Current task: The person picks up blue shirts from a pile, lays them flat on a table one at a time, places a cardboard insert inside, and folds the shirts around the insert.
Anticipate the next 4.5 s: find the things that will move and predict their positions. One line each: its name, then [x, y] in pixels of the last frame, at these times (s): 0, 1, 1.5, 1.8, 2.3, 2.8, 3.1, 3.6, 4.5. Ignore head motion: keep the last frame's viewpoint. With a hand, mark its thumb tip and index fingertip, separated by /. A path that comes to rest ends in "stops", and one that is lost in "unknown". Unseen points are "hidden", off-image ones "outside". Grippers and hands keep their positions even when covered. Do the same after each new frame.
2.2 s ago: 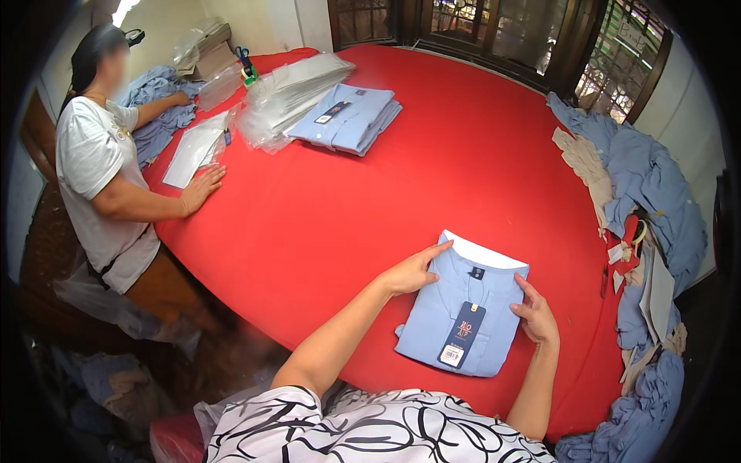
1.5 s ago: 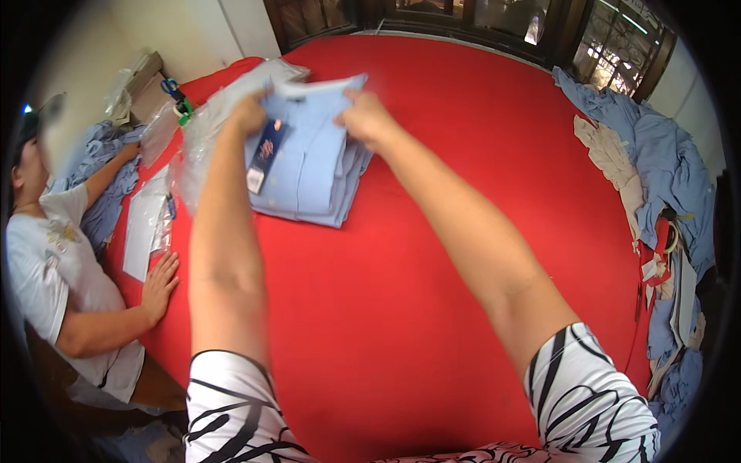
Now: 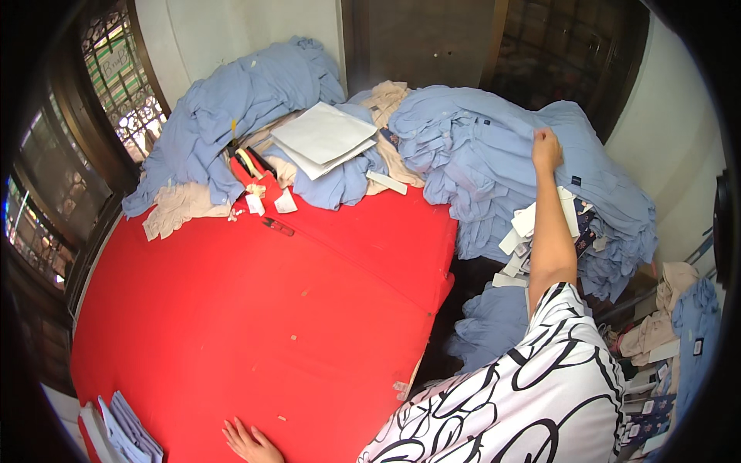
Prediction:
light blue shirt with tag: [567, 156] [320, 385] [232, 376] [223, 382] [210, 378] [278, 404] [274, 390] [271, 375] [254, 386]
left hand: [254, 428]/[236, 419] outside outside outside outside outside [207, 457]/[207, 462] [170, 429]/[177, 432] [161, 440]/[152, 443]
right hand: [536, 131]/[539, 134] [406, 371]/[396, 359] [201, 268]/[197, 247] [366, 362]/[350, 348] [247, 311]/[251, 284] [379, 279]/[360, 258] [295, 283]/[285, 278] [229, 265]/[215, 254] [227, 261]/[221, 238]

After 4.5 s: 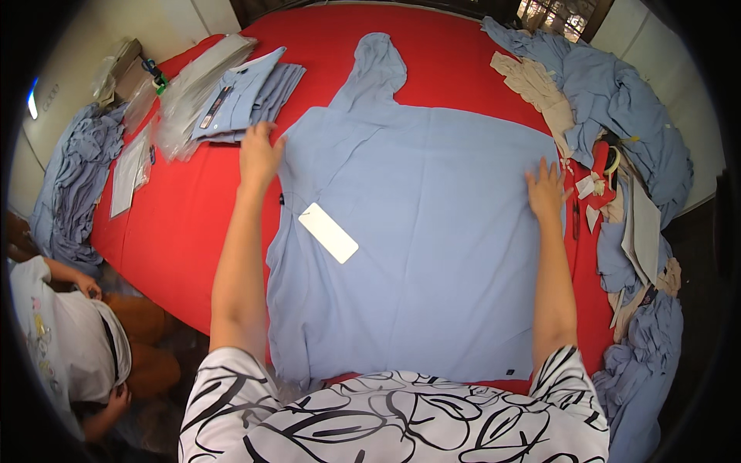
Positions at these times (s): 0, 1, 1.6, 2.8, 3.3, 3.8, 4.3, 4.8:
light blue shirt with tag: [411, 237] [413, 264] [433, 283] [475, 300] [440, 253] [390, 250] stops
cardboard insert sheet: [644, 229] [644, 229] [644, 229] [644, 229] [644, 229] [661, 234] [328, 221] [315, 216]
left hand: [283, 139]/[271, 127] [250, 266]/[230, 252] [260, 340]/[249, 325] [301, 143]/[292, 132] [263, 138]/[253, 132] [291, 197]/[281, 182] [266, 243]/[250, 224] [246, 233]/[242, 214]
right hand: [530, 174]/[545, 159] [524, 337]/[544, 321] [525, 385]/[542, 377] [490, 365]/[517, 360] [596, 305]/[602, 299] [656, 259]/[657, 254] [410, 181]/[397, 173] [365, 168]/[357, 164]

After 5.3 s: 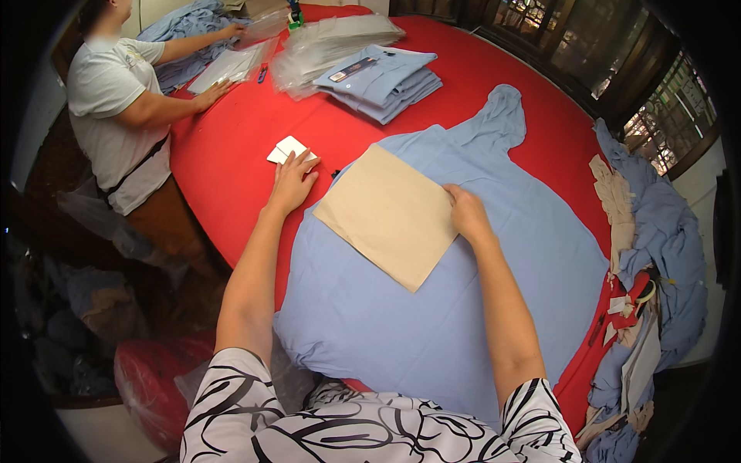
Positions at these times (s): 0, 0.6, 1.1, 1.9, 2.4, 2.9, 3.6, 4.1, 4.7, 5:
light blue shirt with tag: [446, 278] [446, 278] [446, 278] [441, 275] [433, 297] [444, 305] [450, 314] [451, 307] [442, 292] [422, 286]
cardboard insert sheet: [388, 215] [385, 215] [388, 215] [385, 217] [347, 188] [353, 184] [353, 181] [357, 180] [345, 186] [346, 189]
left hand: [314, 174]/[316, 158] [400, 231]/[388, 199] [399, 230]/[383, 199] [385, 234]/[376, 204] [360, 216]/[369, 181] [359, 214]/[365, 208] [368, 227]/[358, 206] [366, 224]/[368, 199] [351, 226]/[366, 202] [354, 231]/[371, 205]
right hand: [453, 200]/[446, 189] [453, 203]/[443, 189] [447, 205]/[445, 191] [448, 183]/[438, 175] [373, 230]/[374, 210] [560, 276]/[563, 263] [553, 332]/[567, 322] [569, 349]/[579, 338] [495, 237]/[490, 227] [392, 161]/[395, 156]

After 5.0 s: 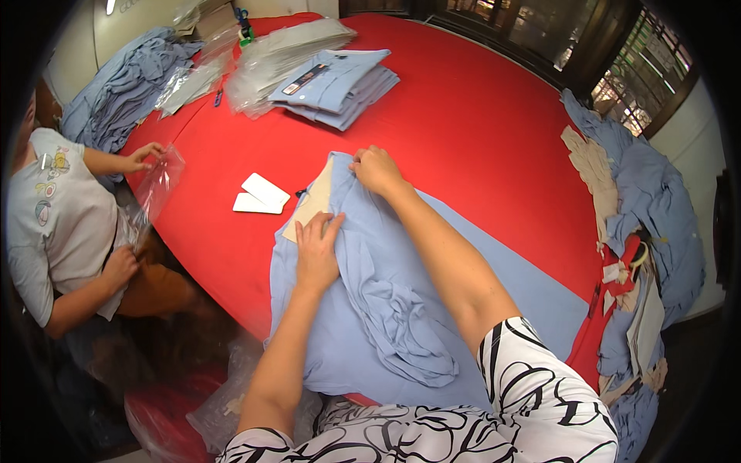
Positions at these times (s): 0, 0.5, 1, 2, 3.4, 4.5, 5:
light blue shirt with tag: [405, 289] [404, 284] [430, 302] [425, 313] [461, 278] [449, 279] [453, 280]
cardboard insert sheet: [311, 204] [314, 199] [311, 198] [328, 237] hidden hidden hidden
left hand: [328, 245]/[340, 215] [329, 243]/[342, 221] [328, 238]/[341, 218] [334, 254]/[342, 213] [325, 191]/[320, 182] [315, 192]/[310, 184] [317, 193]/[311, 186]
right hand: [355, 167]/[358, 160] [337, 154]/[345, 148] [555, 314]/[570, 304] [478, 333]/[483, 318] [578, 311]/[580, 316] [565, 336]/[570, 325] [524, 335]/[529, 328]

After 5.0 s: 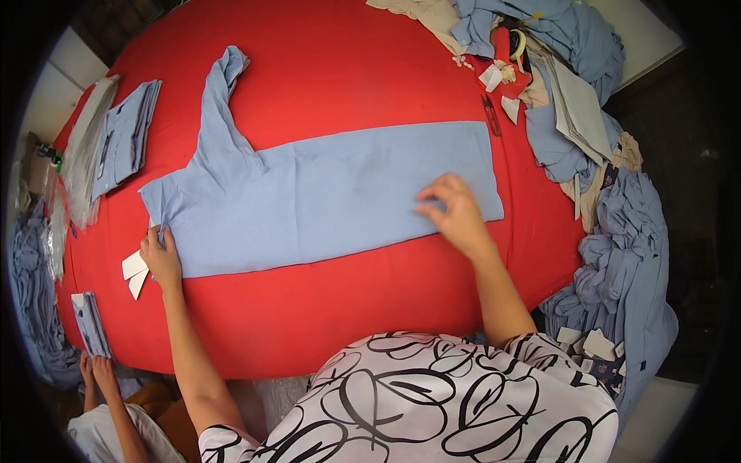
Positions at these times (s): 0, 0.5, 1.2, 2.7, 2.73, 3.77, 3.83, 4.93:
light blue shirt with tag: [330, 197] [332, 193] [328, 188] [327, 189] [327, 188] [307, 197] [301, 196] [266, 199]
right hand: [428, 203]/[428, 193] [472, 215]/[475, 215] [477, 319]/[478, 328] [506, 165]/[520, 147] [512, 172]/[525, 154] [473, 356]/[466, 351] [467, 330]/[455, 310] [397, 129]/[399, 125]

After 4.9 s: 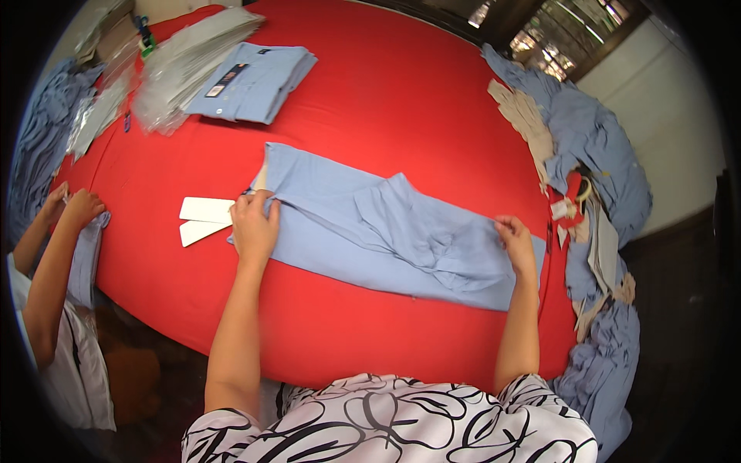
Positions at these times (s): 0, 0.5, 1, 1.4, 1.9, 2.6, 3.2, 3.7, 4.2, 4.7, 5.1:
light blue shirt with tag: [388, 231] [400, 241] [393, 239] [393, 242] [399, 243] [370, 231] [302, 210] [311, 215] [372, 269] [387, 279] [399, 268]
left hand: [277, 202]/[270, 194] [279, 203]/[285, 184] [271, 204]/[278, 189] [363, 232]/[378, 214] [423, 240]/[422, 219] [457, 249]/[456, 239] [262, 175]/[247, 167] [261, 197]/[243, 188] [303, 255]/[287, 263] [322, 301]/[318, 289] [349, 311]/[341, 297]
right hand: [500, 224]/[498, 221] [482, 267]/[491, 261] [475, 262]/[481, 253] [524, 287]/[540, 287] [519, 265]/[530, 254] [474, 263]/[473, 262] [441, 279]/[431, 265] [394, 238]/[388, 228] [438, 269]/[442, 269] [451, 272]/[452, 268] [456, 241]/[459, 240]

